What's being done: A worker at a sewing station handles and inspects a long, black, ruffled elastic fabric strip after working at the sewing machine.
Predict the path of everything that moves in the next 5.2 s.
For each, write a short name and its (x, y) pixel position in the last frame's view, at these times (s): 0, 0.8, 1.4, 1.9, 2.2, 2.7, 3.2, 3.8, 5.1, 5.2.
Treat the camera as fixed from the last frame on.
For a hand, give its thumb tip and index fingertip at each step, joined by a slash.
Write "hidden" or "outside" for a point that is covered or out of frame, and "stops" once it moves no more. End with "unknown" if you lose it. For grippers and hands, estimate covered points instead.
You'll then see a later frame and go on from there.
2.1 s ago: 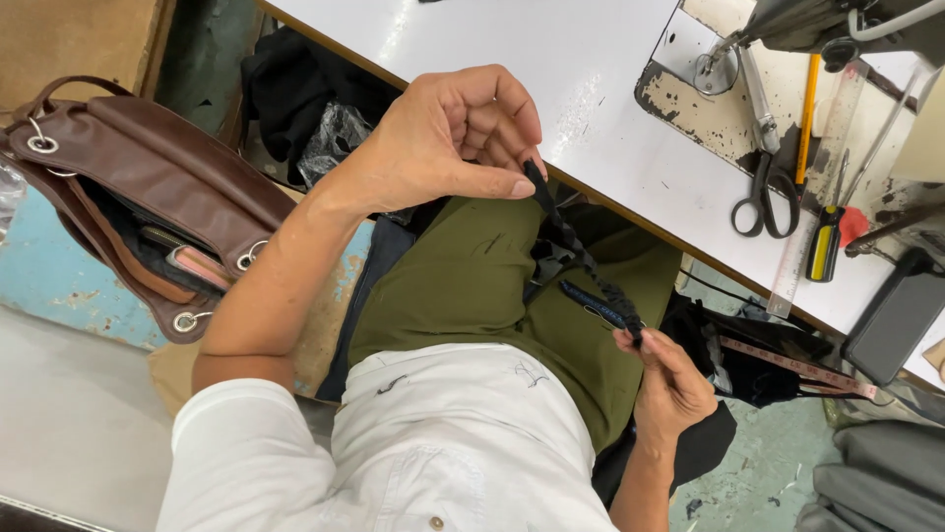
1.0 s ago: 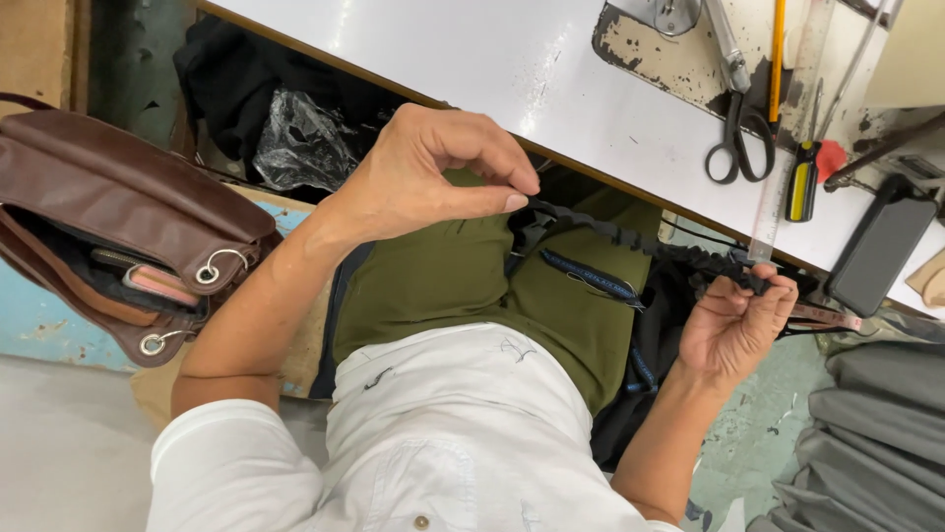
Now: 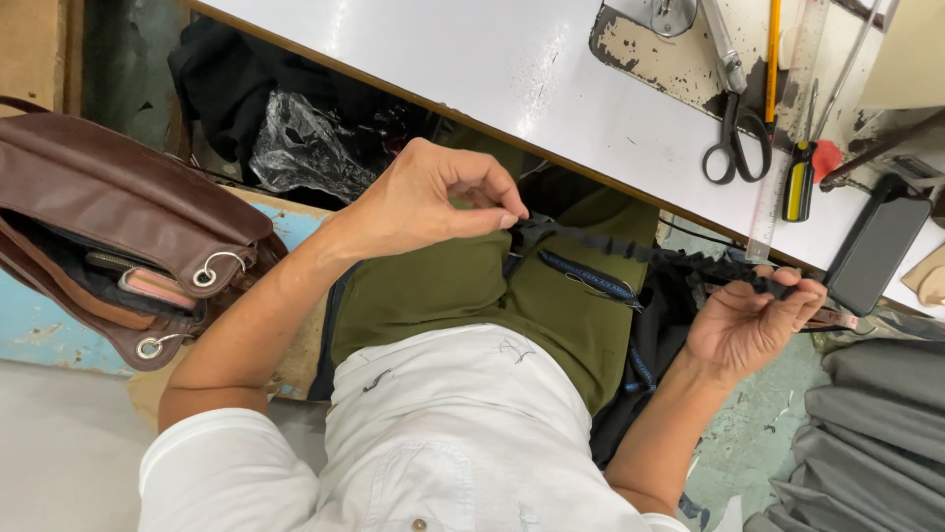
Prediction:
long black ruffled elastic fabric strip: (654, 256) (649, 240) (651, 242) (666, 229) (670, 222) (671, 214) (670, 214) (674, 228) (667, 281) (665, 290)
left hand: (513, 218)/(519, 216) (520, 201)/(517, 188) (533, 210)/(522, 195) (543, 194)/(526, 188) (551, 193)/(541, 176) (551, 163)/(554, 156) (552, 171)/(548, 152) (540, 193)/(548, 175) (526, 202)/(534, 187) (524, 206)/(534, 190)
right hand: (805, 294)/(812, 289) (795, 280)/(801, 275) (792, 284)/(796, 273) (792, 278)/(806, 264) (791, 274)/(802, 261) (792, 274)/(798, 262) (784, 271)/(792, 260) (818, 286)/(840, 278) (865, 384)/(873, 400) (868, 401)/(868, 420)

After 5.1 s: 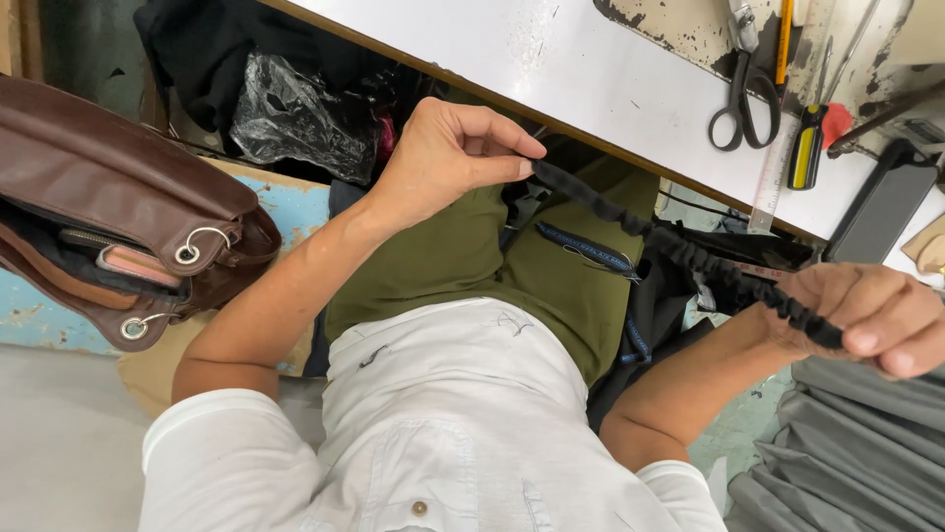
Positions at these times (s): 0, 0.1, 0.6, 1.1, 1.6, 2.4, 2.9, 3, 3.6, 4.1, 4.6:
long black ruffled elastic fabric strip: (679, 250) (677, 259) (682, 259) (696, 263) (695, 261) (705, 254) (704, 240) (708, 231) (713, 234) (713, 222) (714, 211)
left hand: (531, 167)/(540, 151) (530, 172)/(541, 154) (512, 190)/(528, 167) (531, 195)/(547, 182) (520, 208)/(538, 186) (544, 189)/(546, 169) (536, 185)/(538, 174) (540, 182)/(540, 175) (540, 195)/(543, 180) stops
right hand: (879, 353)/(885, 368) (882, 369)/(880, 389) (916, 353)/(898, 366) (905, 351)/(904, 368) (891, 335)/(894, 341) (881, 347)/(900, 346) (900, 310)/(892, 308) (913, 296)/(895, 290) (915, 278)/(895, 277) (919, 252)/(905, 246) (907, 233)/(918, 221)

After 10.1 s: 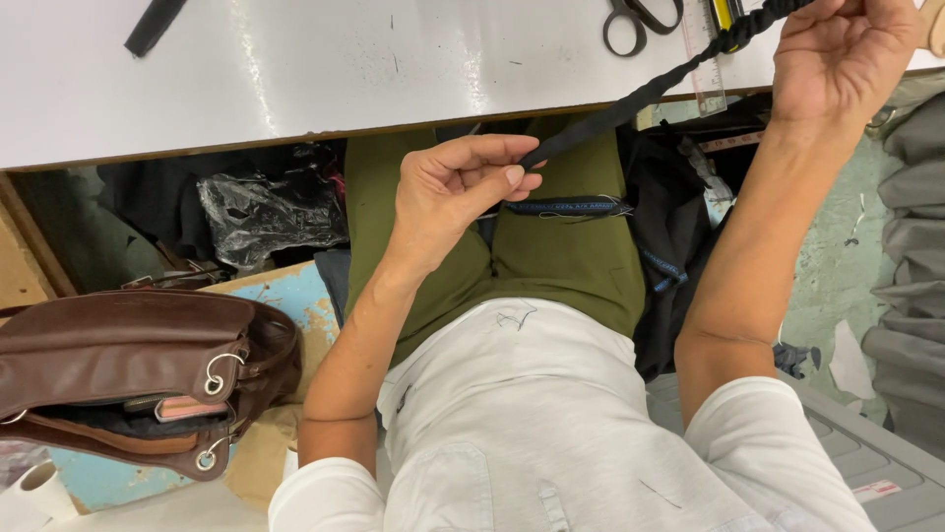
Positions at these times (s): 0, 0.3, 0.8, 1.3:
long black ruffled elastic fabric strip: (664, 83) (712, 119) (765, 176) (762, 158)
left hand: (521, 173)/(529, 144) (570, 190)/(578, 156) (660, 211)/(670, 198) (670, 194)/(680, 184)
right hand: outside (891, 53)/(906, 71) (889, 142)/(900, 149) (897, 128)/(906, 127)

